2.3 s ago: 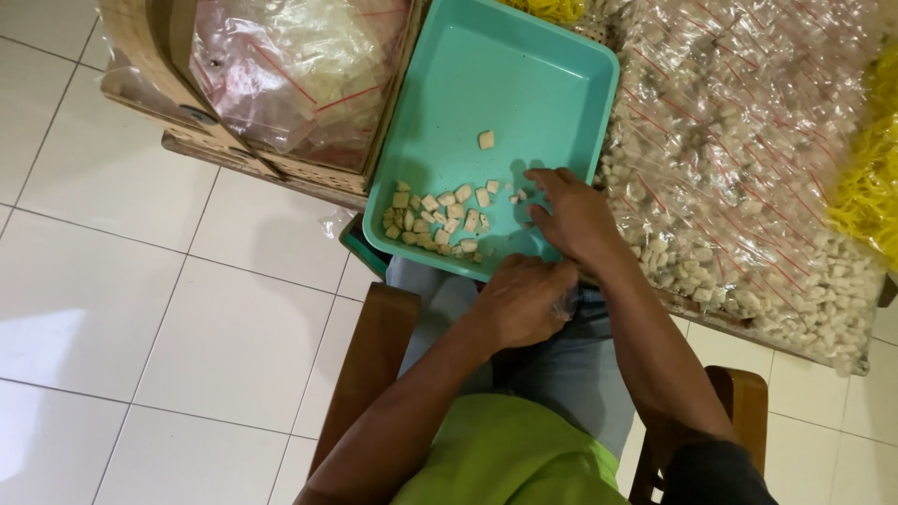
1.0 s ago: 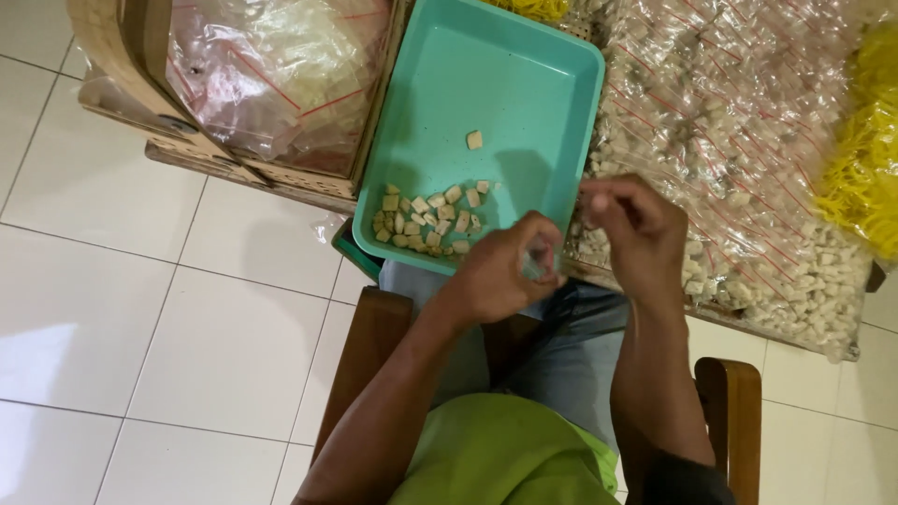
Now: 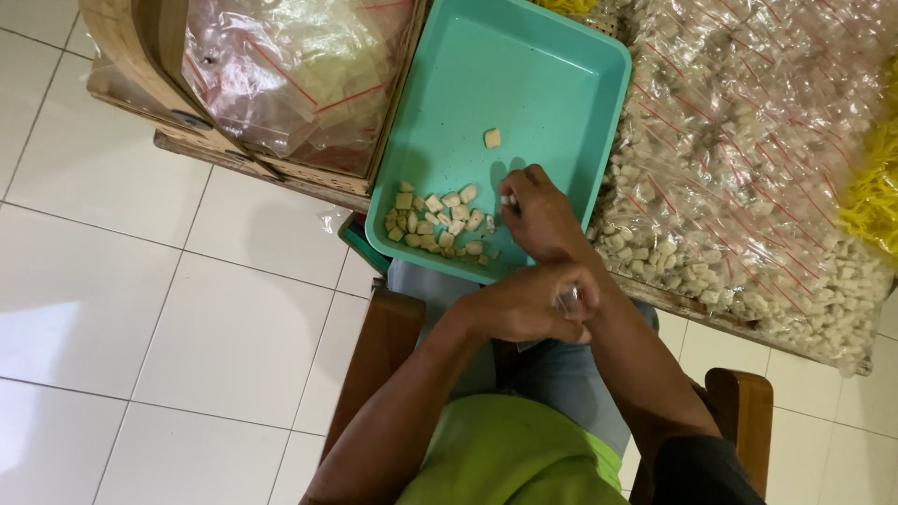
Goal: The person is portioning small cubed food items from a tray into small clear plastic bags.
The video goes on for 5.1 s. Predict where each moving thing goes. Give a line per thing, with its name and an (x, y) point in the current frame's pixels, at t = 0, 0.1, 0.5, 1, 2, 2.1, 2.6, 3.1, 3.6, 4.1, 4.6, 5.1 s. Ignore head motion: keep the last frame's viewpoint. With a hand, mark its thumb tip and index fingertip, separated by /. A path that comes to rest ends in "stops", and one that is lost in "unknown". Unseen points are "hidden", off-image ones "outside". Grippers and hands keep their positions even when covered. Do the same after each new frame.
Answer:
small clear zip bag: (567, 299) (559, 282) (542, 253) (540, 256) (547, 289) (550, 293) (548, 291) (545, 280) (540, 261) (547, 260) stops
handful of beige food cubes: (508, 201) (517, 198) (598, 235) (571, 252) (550, 285) (552, 289) (551, 287) (547, 276) hidden hidden hidden hidden
handful of beige food cubes: hidden hidden hidden hidden hidden hidden (456, 203) (479, 192) (598, 227) (600, 255) (570, 254) (553, 259)
left hand: (594, 337)/(597, 305) (586, 316)/(591, 276) (575, 270)/(571, 239) (565, 275)/(571, 238) (584, 323)/(591, 291) (585, 328)/(590, 294) (585, 326)/(587, 290) (585, 313)/(586, 275) (576, 284)/(576, 249) (574, 285)/(576, 252) stops
right hand: (503, 209)/(504, 196) (507, 210)/(508, 192) (583, 248)/(600, 219) (560, 259)/(563, 234) (520, 210)/(518, 185) (503, 207)/(498, 179) (461, 205)/(458, 194) (482, 197)/(485, 188) (593, 230)/(602, 209) (586, 262)/(584, 235) (565, 265)/(568, 231) (616, 217)/(614, 201)

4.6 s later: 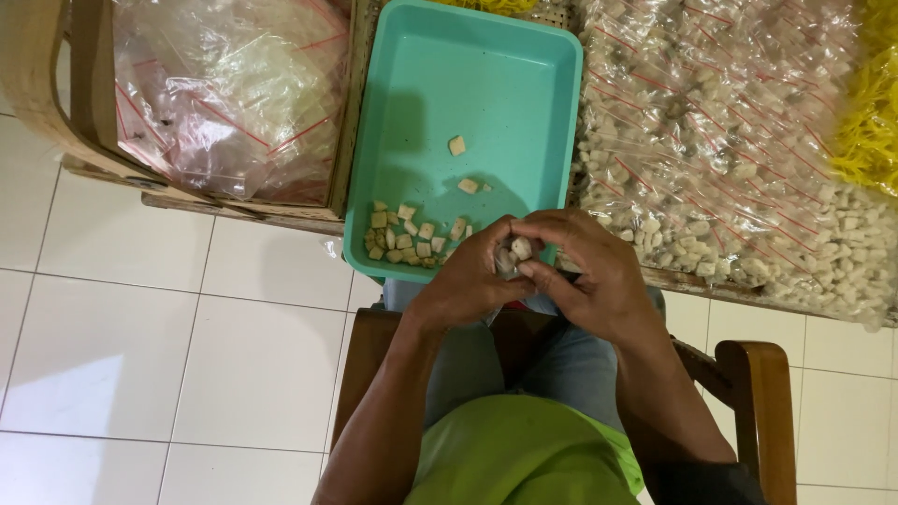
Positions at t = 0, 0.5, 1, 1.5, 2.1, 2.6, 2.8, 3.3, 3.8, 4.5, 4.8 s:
small clear zip bag: (511, 258) (511, 259) (531, 280) (518, 268) (511, 261) (509, 263) (516, 273) (555, 303) (574, 284) (596, 325) (587, 356)
handful of beige food cubes: (522, 248) (515, 255) (537, 275) (523, 263) (514, 254) hidden hidden hidden hidden hidden hidden
beige food cube: hidden hidden hidden (404, 210) (522, 162) (514, 256) hidden hidden hidden hidden hidden
left hand: (533, 280)/(541, 244) (533, 279)/(538, 248) (566, 303)/(571, 268) (553, 294)/(559, 252) (543, 283)/(545, 247) (527, 280)/(536, 235) (530, 285)/(539, 232) (564, 318)/(575, 230) (574, 281)/(570, 283) (593, 299)/(591, 300) (595, 327)/(591, 332)
right hand: (521, 260)/(515, 226) (569, 205)/(566, 190) (463, 219)/(454, 202) (405, 213)/(401, 202) (522, 164)/(531, 143) (530, 271)/(518, 258) (524, 274)/(512, 255) (575, 279)/(564, 268) (611, 277)/(609, 268) (628, 307)/(619, 309) (598, 341)/(600, 337)

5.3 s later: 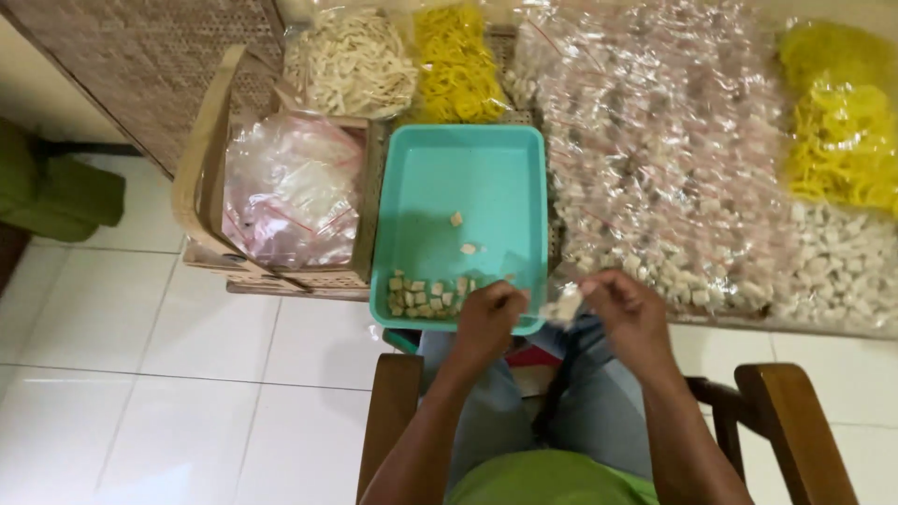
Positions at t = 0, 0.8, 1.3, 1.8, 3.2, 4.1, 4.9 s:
small clear zip bag: (563, 302) (379, 150) (516, 147) (532, 72) hidden hidden hidden
left hand: (520, 293)/(520, 309) (544, 311)/(543, 324) (562, 318)/(550, 327) (565, 318)/(551, 327) (477, 250)/(483, 259) (425, 235)/(434, 245) (389, 265)/(397, 277)
right hand: (584, 283)/(579, 283) (397, 118)/(400, 126) (551, 123)/(544, 129) (555, 79)/(545, 71) (480, 206)/(490, 218) (307, 216)/(311, 223) (327, 231)/(322, 218)

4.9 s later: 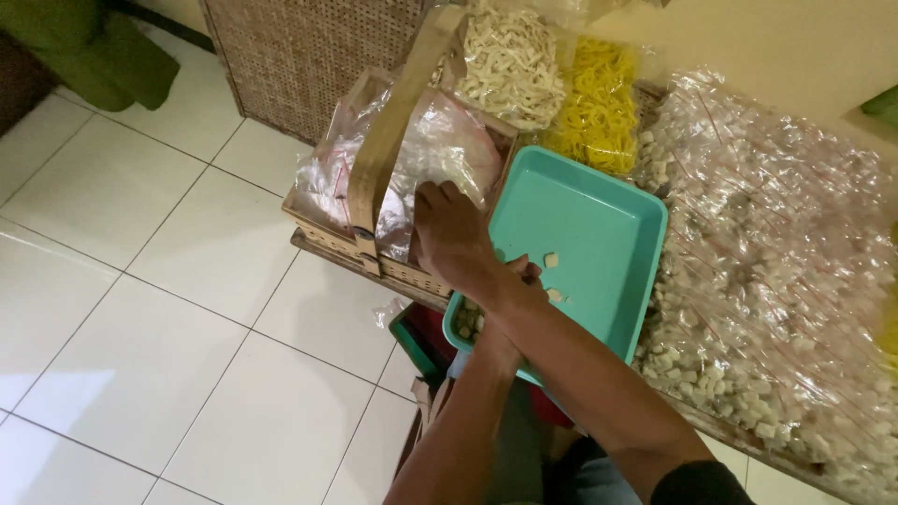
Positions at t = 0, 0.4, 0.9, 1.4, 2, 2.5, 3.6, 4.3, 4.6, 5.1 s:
small clear zip bag: hidden hidden (430, 215) (476, 239) (464, 238) (576, 302) (614, 476) (624, 487) (598, 469) (590, 428)
left hand: (458, 279)/(463, 294) (453, 284)/(459, 301) (530, 269)/(541, 289) (524, 274)/(537, 293) (519, 277)/(528, 297) (555, 259)/(590, 270) outside/(626, 488) (618, 479)/(619, 457) (597, 458)/(602, 446) (572, 416)/(580, 412)
right hand: (425, 227)/(424, 211) (419, 230)/(415, 207) (446, 191)/(439, 183) (507, 230)/(520, 209) (477, 242)/(487, 224) (609, 323)/(625, 301) (615, 465)/(622, 479) (630, 480)/(627, 475) (610, 453)/(605, 459) (601, 425)/(599, 427)

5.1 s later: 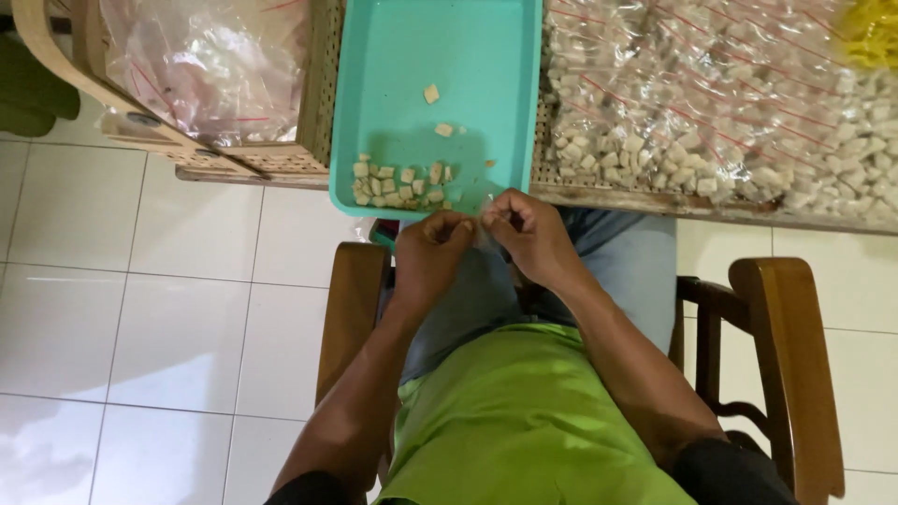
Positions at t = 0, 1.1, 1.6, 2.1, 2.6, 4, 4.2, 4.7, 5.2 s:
small clear zip bag: (484, 230) (483, 170) (471, 168) (464, 176) (459, 174) (378, 152) (381, 151) (396, 155) (400, 149)
square beige food cube: (431, 94) (431, 94) (431, 94) (431, 94) (431, 94) hidden hidden (418, 86) (400, 104)
left hand: (464, 224)/(474, 219) (462, 170)/(471, 172) (487, 191)/(457, 121) (488, 195)/(467, 145) (479, 188)/(458, 138) (402, 146)/(378, 119) (406, 145)/(380, 117) (418, 153)/(396, 122) (419, 149)/(398, 122)
right hand: (492, 222)/(490, 225) (513, 162)/(511, 159) (488, 165)/(483, 142) (481, 164)/(478, 144) (463, 174)/(458, 162) (436, 127)/(413, 81) (438, 127)/(425, 118) (413, 86)/(416, 72) (400, 100)/(400, 85)

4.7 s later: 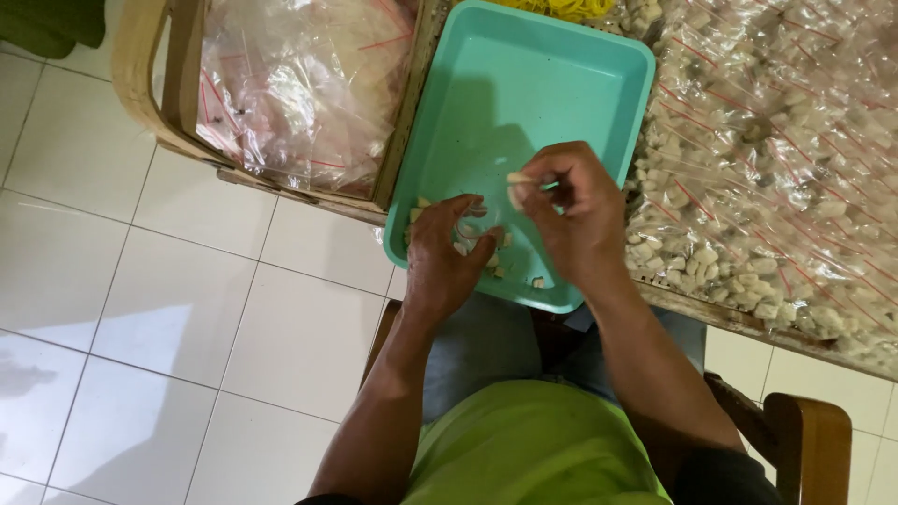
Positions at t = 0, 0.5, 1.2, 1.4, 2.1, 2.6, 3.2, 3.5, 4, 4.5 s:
small clear zip bag: (470, 230) (477, 227) (423, 207) (429, 210) (457, 224) (452, 226) (449, 218) (454, 225) (456, 225) (445, 218)
square beige food cube: (519, 178) (497, 197) hidden hidden hidden hidden hidden hidden hidden hidden
beige food cube: hidden hidden hidden hidden (515, 193) (456, 225) hidden hidden hidden hidden
beige food cube: hidden hidden hidden hidden hidden hidden hidden (507, 194) (459, 223) hidden
left hand: (494, 232)/(479, 197) (497, 231)/(481, 199) (448, 204)/(418, 179) (451, 205)/(425, 181) (485, 224)/(460, 191) (476, 220)/(450, 187) (474, 216)/(450, 183) (481, 217)/(456, 186) (480, 221)/(457, 188) (472, 213)/(449, 184)
right hand: (517, 184)/(527, 174) (503, 200)/(509, 188) (480, 252)/(479, 225) (471, 252)/(470, 242) (522, 197)/(521, 181) (503, 206)/(496, 180) (491, 239)/(484, 230) (517, 192)/(521, 176) (485, 203)/(478, 184) (478, 257)/(475, 251)

